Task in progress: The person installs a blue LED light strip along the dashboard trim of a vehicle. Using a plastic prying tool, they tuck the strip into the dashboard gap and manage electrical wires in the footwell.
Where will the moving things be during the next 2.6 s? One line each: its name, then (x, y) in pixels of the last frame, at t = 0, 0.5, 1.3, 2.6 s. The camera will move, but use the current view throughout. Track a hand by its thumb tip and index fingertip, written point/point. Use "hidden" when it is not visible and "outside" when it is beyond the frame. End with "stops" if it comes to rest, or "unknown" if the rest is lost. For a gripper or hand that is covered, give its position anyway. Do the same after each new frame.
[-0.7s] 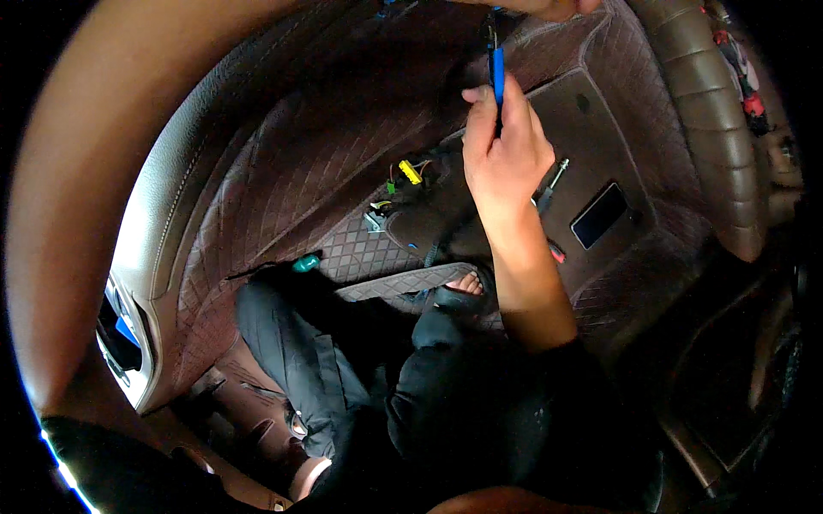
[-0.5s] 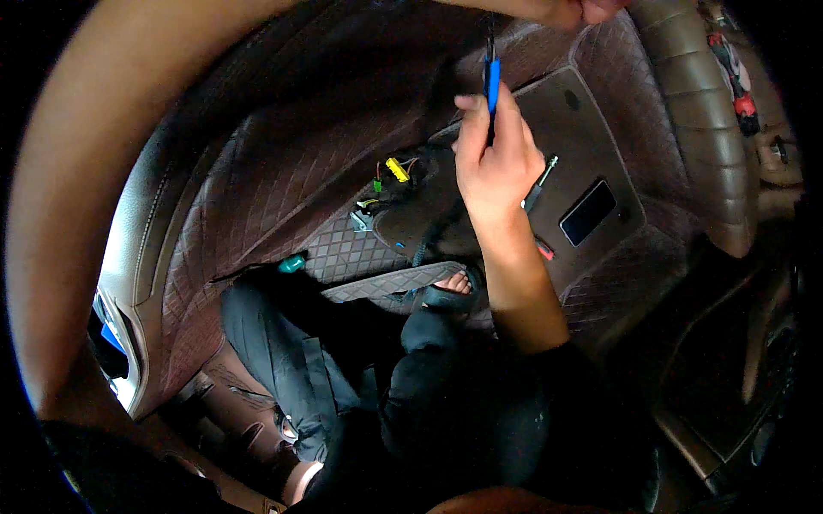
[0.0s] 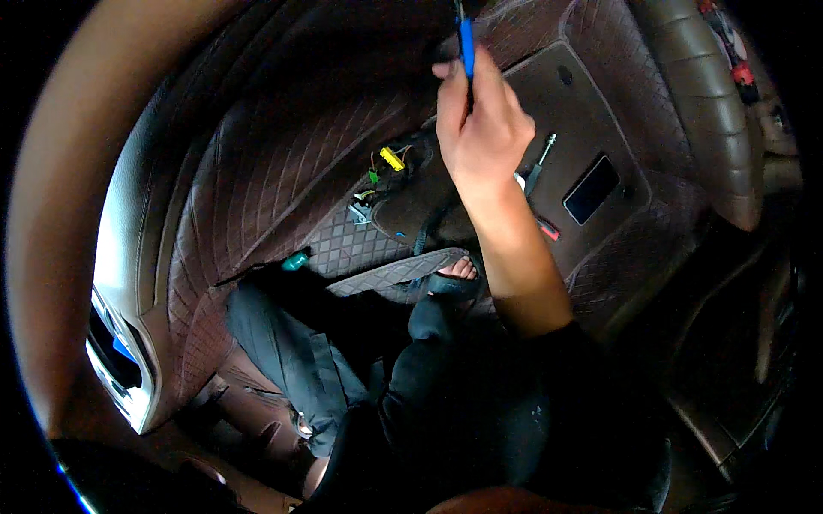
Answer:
blue-handled cutting tool: (467, 44) (456, 66) (444, 69) (455, 77)
left hand: outside outside outside (512, 11)/outside
right hand: (452, 71)/(468, 44) (438, 88)/(458, 63) (428, 101)/(447, 77) (450, 99)/(459, 120)

